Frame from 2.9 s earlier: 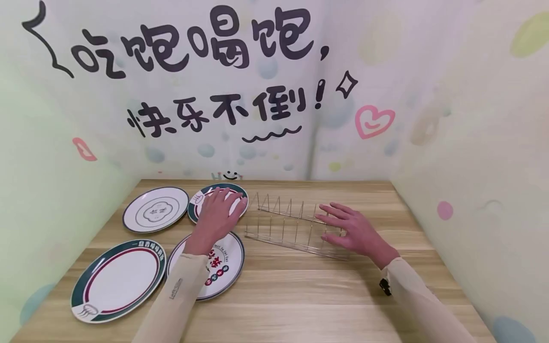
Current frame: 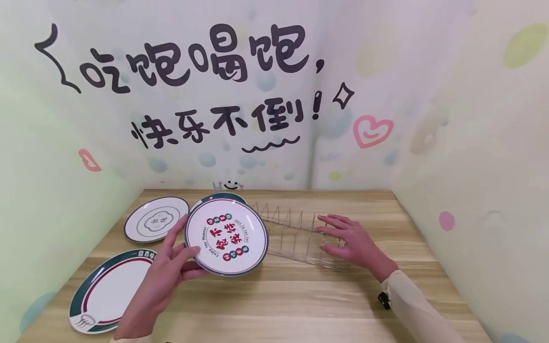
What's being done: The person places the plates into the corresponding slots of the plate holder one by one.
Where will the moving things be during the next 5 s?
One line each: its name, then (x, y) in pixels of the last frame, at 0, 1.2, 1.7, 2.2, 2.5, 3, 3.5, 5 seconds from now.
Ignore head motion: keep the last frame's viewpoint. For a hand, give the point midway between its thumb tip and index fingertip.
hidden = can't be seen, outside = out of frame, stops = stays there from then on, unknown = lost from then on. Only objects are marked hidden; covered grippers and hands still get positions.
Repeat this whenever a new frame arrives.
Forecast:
white plate with red characters: (226, 236) (271, 205) (282, 205) (270, 198) (277, 203) (288, 202) (293, 211) (290, 221)
left hand: (191, 230) (246, 197) (259, 196) (253, 190) (260, 194) (279, 197) (286, 209) (199, 223)

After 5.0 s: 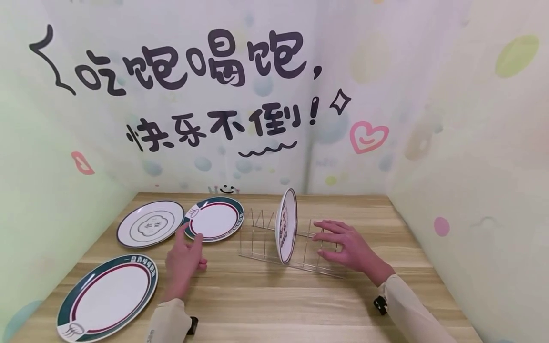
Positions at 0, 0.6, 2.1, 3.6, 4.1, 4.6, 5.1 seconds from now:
green-rimmed plate: (214, 219) (215, 218) (208, 201) (242, 205) (249, 207) (256, 209) (260, 209)
left hand: (194, 227) (194, 227) (179, 203) (215, 198) (227, 198) (238, 201) (247, 203)

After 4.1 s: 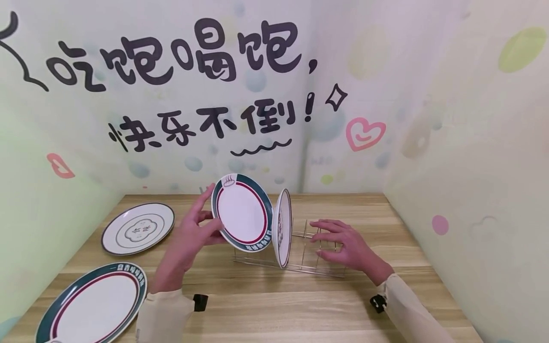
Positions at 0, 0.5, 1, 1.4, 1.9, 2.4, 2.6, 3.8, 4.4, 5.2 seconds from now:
green-rimmed plate: (243, 212) (250, 214) (256, 214) (261, 214) (267, 220) (267, 221) (267, 221) (267, 227) stops
left hand: (219, 202) (231, 205) (241, 207) (250, 210) (262, 217) (263, 216) (262, 217) (262, 226) (234, 205) (149, 232)

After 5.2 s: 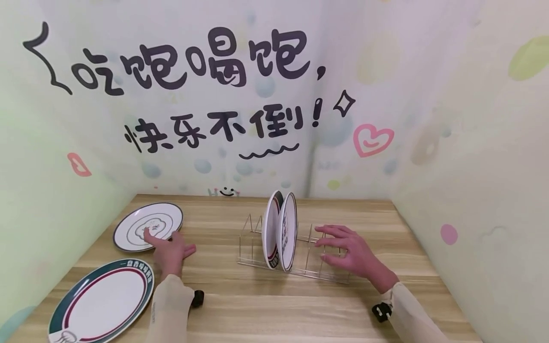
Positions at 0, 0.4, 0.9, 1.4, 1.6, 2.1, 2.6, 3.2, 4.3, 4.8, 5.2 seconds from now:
white plate with black flower outline: (148, 227) (148, 227) (147, 228) (163, 221) (161, 215) (175, 196) (184, 192) (202, 192) (232, 199) (247, 206) (252, 206)
left hand: (159, 230) (154, 232) (150, 236) (150, 239) (150, 233) (154, 210) (159, 199) (174, 196) (210, 195) (232, 197) (243, 199)

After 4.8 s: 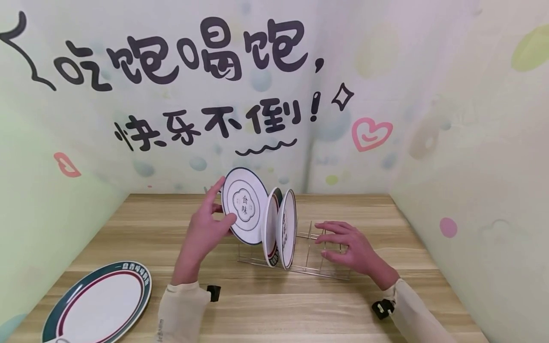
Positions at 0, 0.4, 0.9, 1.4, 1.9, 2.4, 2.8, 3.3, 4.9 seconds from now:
white plate with black flower outline: (245, 206) (251, 206) (260, 211) (260, 212) (260, 213) (261, 219) (258, 225) stops
left hand: (230, 196) (240, 198) (254, 203) (254, 205) (255, 206) (257, 215) (253, 220) (240, 214) unknown

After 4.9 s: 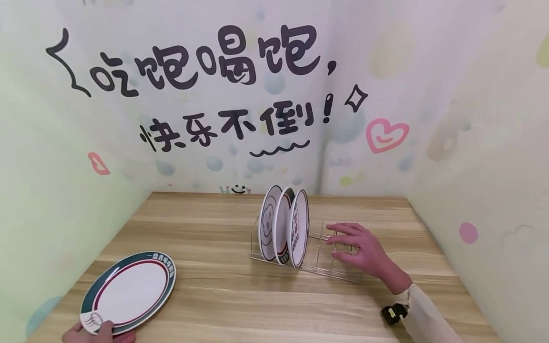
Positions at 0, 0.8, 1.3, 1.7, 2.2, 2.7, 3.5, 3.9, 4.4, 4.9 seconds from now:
green-rimmed plate: hidden (183, 215) (218, 204) (221, 205) (225, 205) (235, 206) (246, 207) (250, 209) (254, 210) (255, 212)

